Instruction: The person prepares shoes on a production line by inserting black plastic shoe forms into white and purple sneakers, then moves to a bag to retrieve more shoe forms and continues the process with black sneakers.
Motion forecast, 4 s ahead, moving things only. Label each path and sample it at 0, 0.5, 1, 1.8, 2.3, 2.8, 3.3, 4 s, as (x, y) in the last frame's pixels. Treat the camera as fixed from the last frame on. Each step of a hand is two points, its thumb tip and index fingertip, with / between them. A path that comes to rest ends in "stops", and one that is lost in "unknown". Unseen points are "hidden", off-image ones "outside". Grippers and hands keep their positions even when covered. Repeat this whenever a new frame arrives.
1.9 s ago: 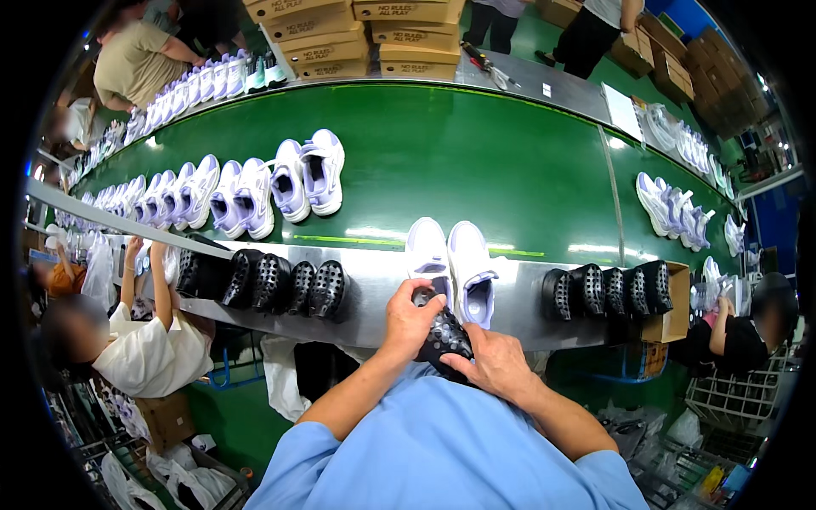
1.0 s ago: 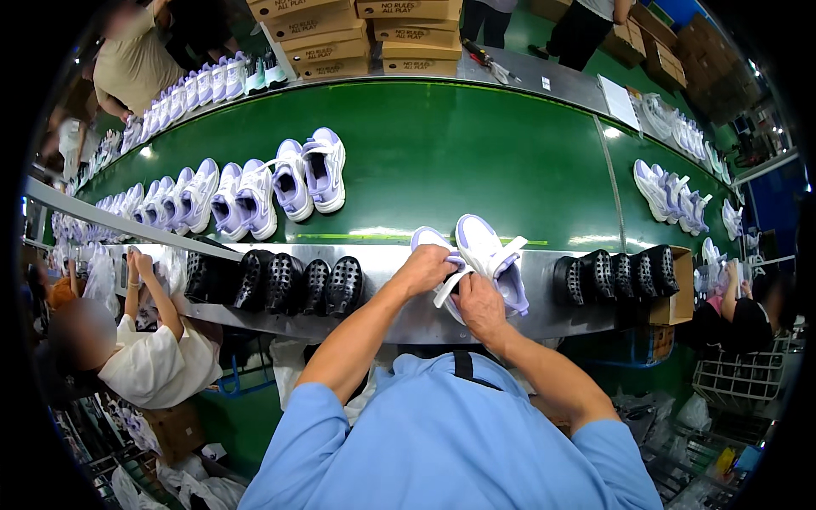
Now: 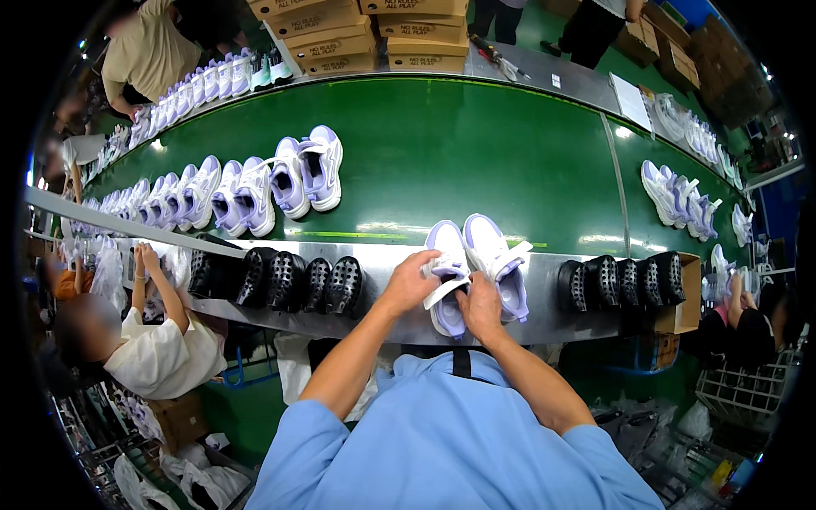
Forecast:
white and purple sneaker: (446, 274) (450, 265) (445, 271) (435, 276) (436, 285) (436, 278) (436, 288) (427, 319)
left hand: (440, 282)/(444, 256) (442, 289)/(439, 262) (425, 291)/(420, 275) (417, 291)/(411, 279) (434, 311)/(434, 305) (438, 319)/(443, 310) (423, 314)/(421, 307) (398, 353)/(382, 326)
right hand: (459, 294)/(472, 282) (458, 292)/(469, 284) (462, 288)/(469, 288) (432, 291)/(425, 279) (440, 289)/(436, 284) (438, 278)/(440, 283) (444, 274)/(444, 285) (444, 321)/(445, 320)

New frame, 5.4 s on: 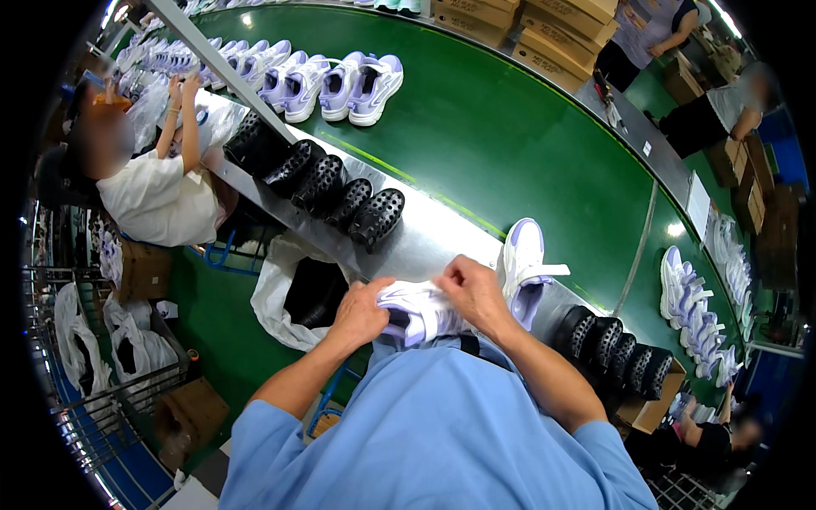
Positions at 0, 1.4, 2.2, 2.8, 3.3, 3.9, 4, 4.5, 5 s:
white and purple sneaker: (423, 312) (439, 251) stops
white and purple sneaker: (523, 269) (521, 269) (527, 284) (521, 274) (517, 275) (517, 282) (517, 286) (507, 281) (505, 280)
left hand: (381, 310)/(390, 280) (500, 282)/(502, 263) (498, 306)/(474, 306) (494, 292)/(481, 293) (498, 298)/(482, 298) (492, 302)/(477, 303) (485, 303)/(471, 305) (480, 295)/(465, 301) (484, 306)/(470, 309)
right hand: (435, 288)/(446, 288) (512, 295)/(526, 300) (498, 312)/(509, 309) (492, 303)/(497, 305) (487, 301)/(492, 305) (503, 303)/(497, 304) (531, 287)/(516, 295) (501, 299)/(498, 307) (488, 307)/(485, 315)

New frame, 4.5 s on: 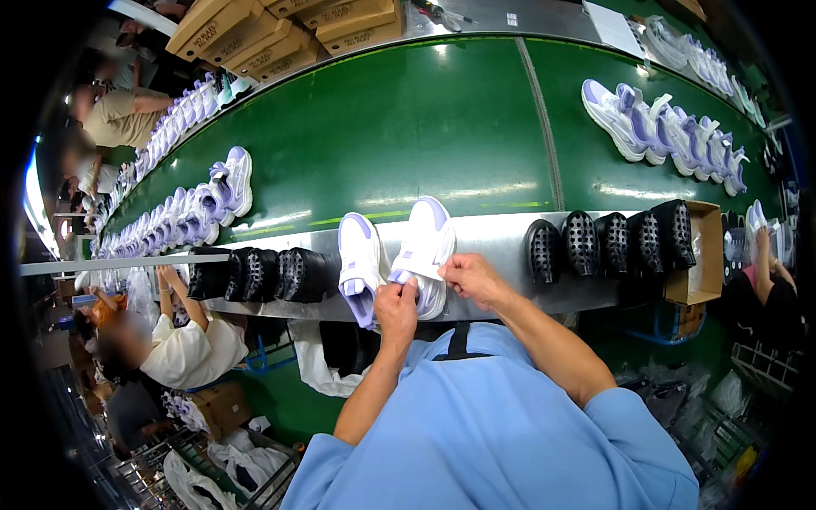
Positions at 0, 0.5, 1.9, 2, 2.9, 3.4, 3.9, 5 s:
white and purple sneaker: (361, 268) (361, 268) (342, 200) (316, 176) (249, 193) stops
white and purple sneaker: (425, 255) (425, 255) (387, 184) (360, 167) (275, 184) stops
white and purple sneaker: (612, 120) (612, 120) (612, 120) (612, 120) (592, 123) (484, 113) (368, 252) (377, 266)
white and purple sneaker: (640, 122) (640, 122) (640, 122) (640, 122) (623, 114) (532, 100) (402, 231) (411, 237)
left hand: (414, 281)/(410, 292) (422, 289)/(416, 298) (383, 238)/(375, 224) (352, 212)/(344, 198) (334, 342)/(330, 333) (425, 202)/(415, 177) (364, 262)/(368, 225) (409, 240)/(399, 235)
right hand: (437, 272)/(441, 281) (437, 284)/(443, 291) (469, 266)/(474, 257) (488, 276)/(493, 268) (625, 140)/(640, 140) (523, 116)/(533, 112) (399, 277)/(414, 259) (465, 303)/(494, 310)

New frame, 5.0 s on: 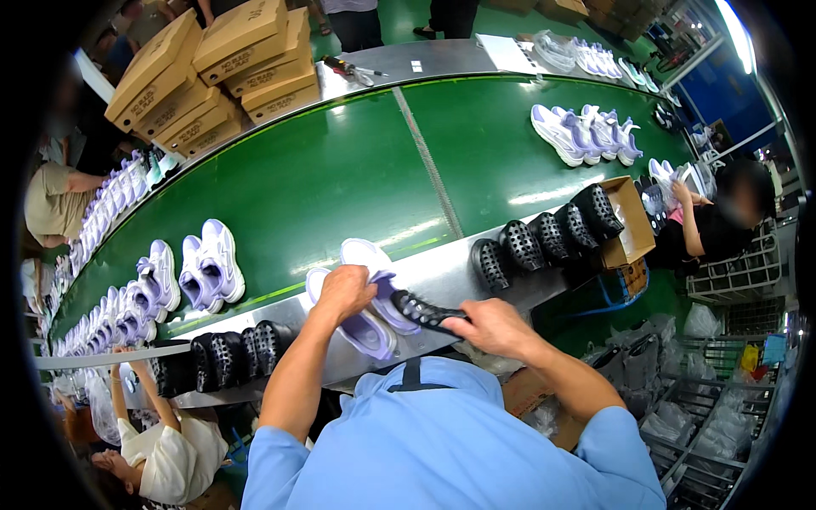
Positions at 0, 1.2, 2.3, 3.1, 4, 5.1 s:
white and purple sneaker: (351, 319) (344, 305) (344, 305) (368, 280) (355, 295) (231, 260)
white and purple sneaker: (380, 280) (396, 278) (413, 277) (413, 277) (413, 277) (262, 249)
black perforated plastic shoe form: (427, 312) (409, 294) hidden hidden hidden hidden
black perforated plastic shoe form: hidden hidden (269, 331) (395, 338) hidden hidden
left hand: (371, 288)/(360, 286) (363, 343)/(335, 323) (289, 378)/(260, 367) (363, 294)/(345, 282) (350, 308)/(340, 297) (265, 287)/(257, 277)
right hand: (446, 323)/(470, 322) (413, 298)/(424, 290) (320, 342)/(328, 330) (409, 354)/(434, 340) (393, 323)/(392, 301) (523, 197)/(527, 189)

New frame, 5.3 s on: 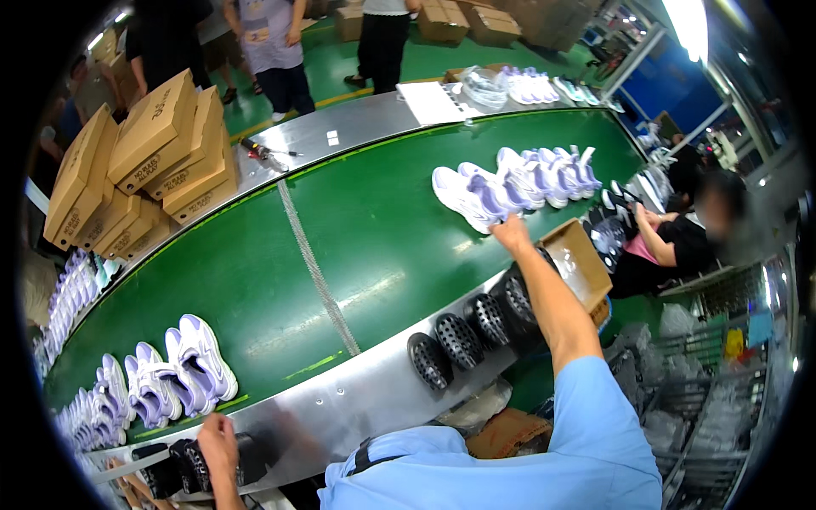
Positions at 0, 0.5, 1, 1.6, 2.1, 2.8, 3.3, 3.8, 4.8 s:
white and purple sneaker: (462, 199) (434, 194) (289, 407) (286, 428) (292, 431) (277, 426) (277, 426) (296, 408) (262, 424)
white and purple sneaker: (488, 193) (463, 205) (318, 379) (317, 407) (324, 410) (312, 397) (321, 388) stops
black perforated plastic shoe form: hidden hidden hidden (520, 303) (460, 349) (347, 403) (343, 387) hidden hidden
left hand: (227, 424)/(225, 426) (312, 482)/(308, 483) (259, 391)/(254, 373) (306, 405)/(291, 391) (307, 404)/(295, 403) (340, 401)/(335, 383) (335, 403)/(306, 377) (323, 431)/(296, 411) (272, 494)/(245, 485)
right hand: (489, 225)/(504, 220) (450, 200)/(461, 197) (311, 402)/(314, 397) (524, 321)/(547, 313) (465, 381)/(488, 374) (355, 422)/(366, 408) (347, 393)/(358, 378) (350, 397)/(365, 384) (269, 463)/(273, 449)

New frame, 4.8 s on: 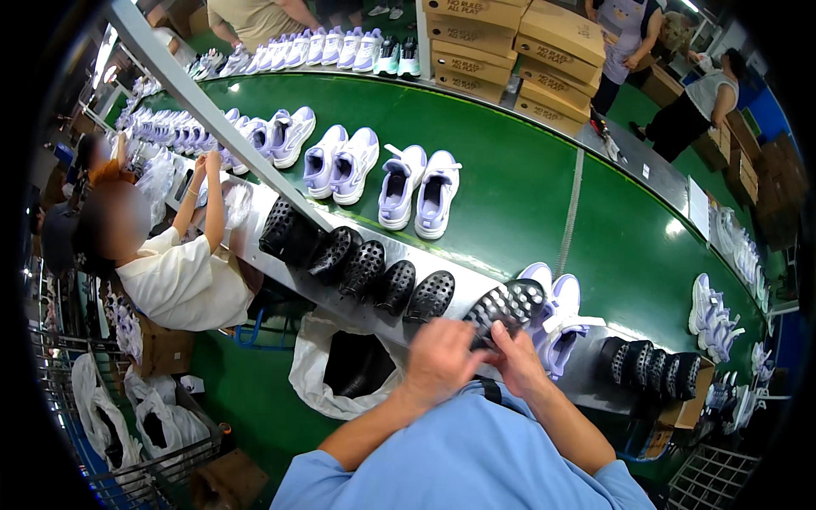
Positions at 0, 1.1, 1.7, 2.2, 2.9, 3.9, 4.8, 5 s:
white and purple sneaker: (530, 296) (532, 306) (525, 308) (526, 315) (516, 315) (511, 344) (512, 367) (502, 360)
black perforated plastic shoe form: (502, 311) (540, 338) (529, 325) hidden hidden hidden hidden hidden
left hand: (475, 353)/(468, 326) (534, 319)/(537, 315) (527, 320)/(527, 301) (492, 327)/(497, 307) (510, 348)/(513, 344) (464, 366)/(464, 334) (477, 346)/(506, 325) (459, 363)/(460, 336)
right hand: (501, 327)/(496, 320) (537, 349)/(550, 352) (533, 339)/(543, 330) (531, 341)/(521, 326) (541, 308)/(533, 321) (534, 351)/(532, 351) (508, 357)/(520, 355) (520, 341)/(530, 341)

